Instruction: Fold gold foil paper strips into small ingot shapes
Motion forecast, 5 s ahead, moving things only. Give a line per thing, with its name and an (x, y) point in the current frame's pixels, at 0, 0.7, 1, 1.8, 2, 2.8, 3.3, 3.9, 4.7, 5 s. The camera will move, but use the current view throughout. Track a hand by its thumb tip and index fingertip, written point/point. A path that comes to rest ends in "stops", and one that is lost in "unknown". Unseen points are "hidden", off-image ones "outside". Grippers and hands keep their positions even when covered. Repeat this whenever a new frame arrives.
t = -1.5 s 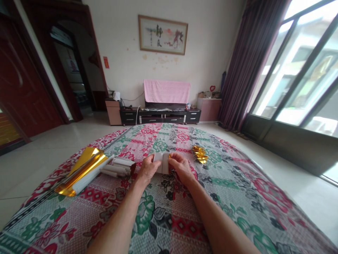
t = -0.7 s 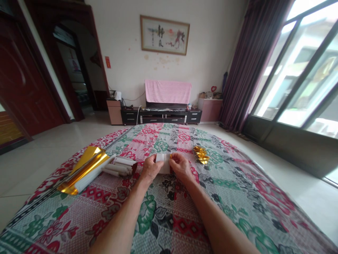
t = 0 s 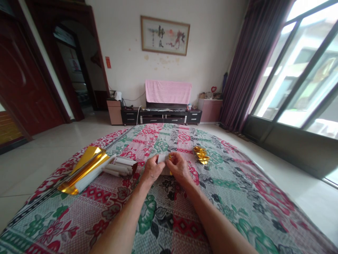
left hand: (164, 162)/(165, 159) (161, 163)/(165, 155) (161, 163)/(164, 155) (165, 164)/(168, 155) (166, 164)/(168, 155) (163, 158)/(166, 154) (164, 160)/(163, 148) (163, 160)/(166, 158) (165, 160)/(168, 159) (165, 160)/(166, 161)
right hand: (168, 160)/(169, 156) (176, 163)/(170, 154) (176, 167)/(168, 162) (171, 164)/(167, 161) (169, 161)/(166, 164) (170, 160)/(169, 161) (172, 158)/(173, 154) (171, 160)/(172, 152) (170, 161)/(170, 153) (169, 162)/(169, 153)

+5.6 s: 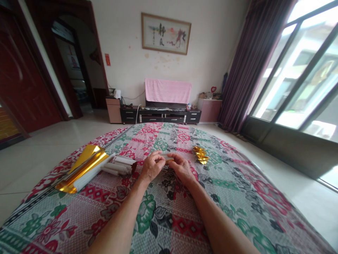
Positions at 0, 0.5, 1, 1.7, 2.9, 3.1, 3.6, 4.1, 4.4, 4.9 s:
small gold foil paper with white backing: (166, 158) (166, 159) (166, 160) (166, 162) (166, 162) (167, 163) (166, 164) (168, 164) (165, 169) (164, 172)
left hand: (164, 160)/(165, 162) (160, 153)/(162, 150) (164, 155)/(163, 151) (166, 163)/(168, 159) (166, 162)/(168, 154) (166, 163)/(166, 154) (167, 165)/(166, 152) (166, 168)/(171, 157) (164, 168)/(167, 164) (161, 171)/(165, 170)
right hand: (169, 162)/(167, 156) (173, 159)/(171, 156) (172, 159)/(170, 156) (174, 164)/(169, 163) (170, 162)/(168, 153) (169, 164)/(167, 155) (170, 160)/(168, 155) (169, 165)/(166, 161) (169, 166)/(167, 165) (168, 168)/(166, 169)

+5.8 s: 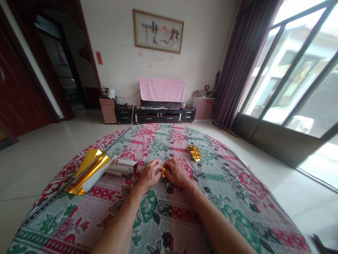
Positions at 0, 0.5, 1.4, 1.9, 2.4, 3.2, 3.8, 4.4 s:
right hand: (166, 171)/(164, 168) (166, 173)/(164, 174) (165, 173)/(163, 176) (164, 170)/(164, 173) stops

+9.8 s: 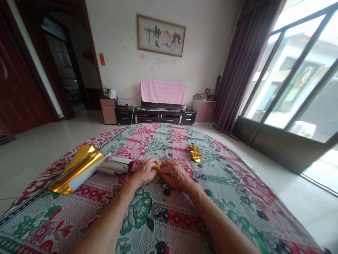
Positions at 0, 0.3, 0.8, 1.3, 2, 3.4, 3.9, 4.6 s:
right hand: (162, 175)/(158, 176) (164, 175)/(160, 176) (163, 175)/(160, 176) (161, 174)/(162, 176) (165, 171)/(163, 172) (170, 172)/(164, 173) (170, 172)/(164, 173) (169, 173)/(161, 173)

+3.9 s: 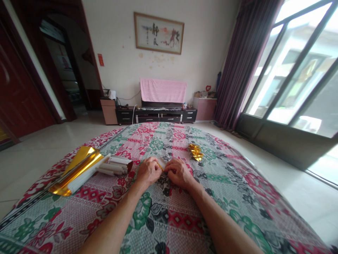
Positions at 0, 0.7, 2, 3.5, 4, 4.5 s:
left hand: (157, 168)/(157, 172) (157, 167)/(157, 172) (156, 167)/(159, 168) (162, 169)/(163, 170) (159, 166)/(162, 169) (155, 167)/(162, 163)

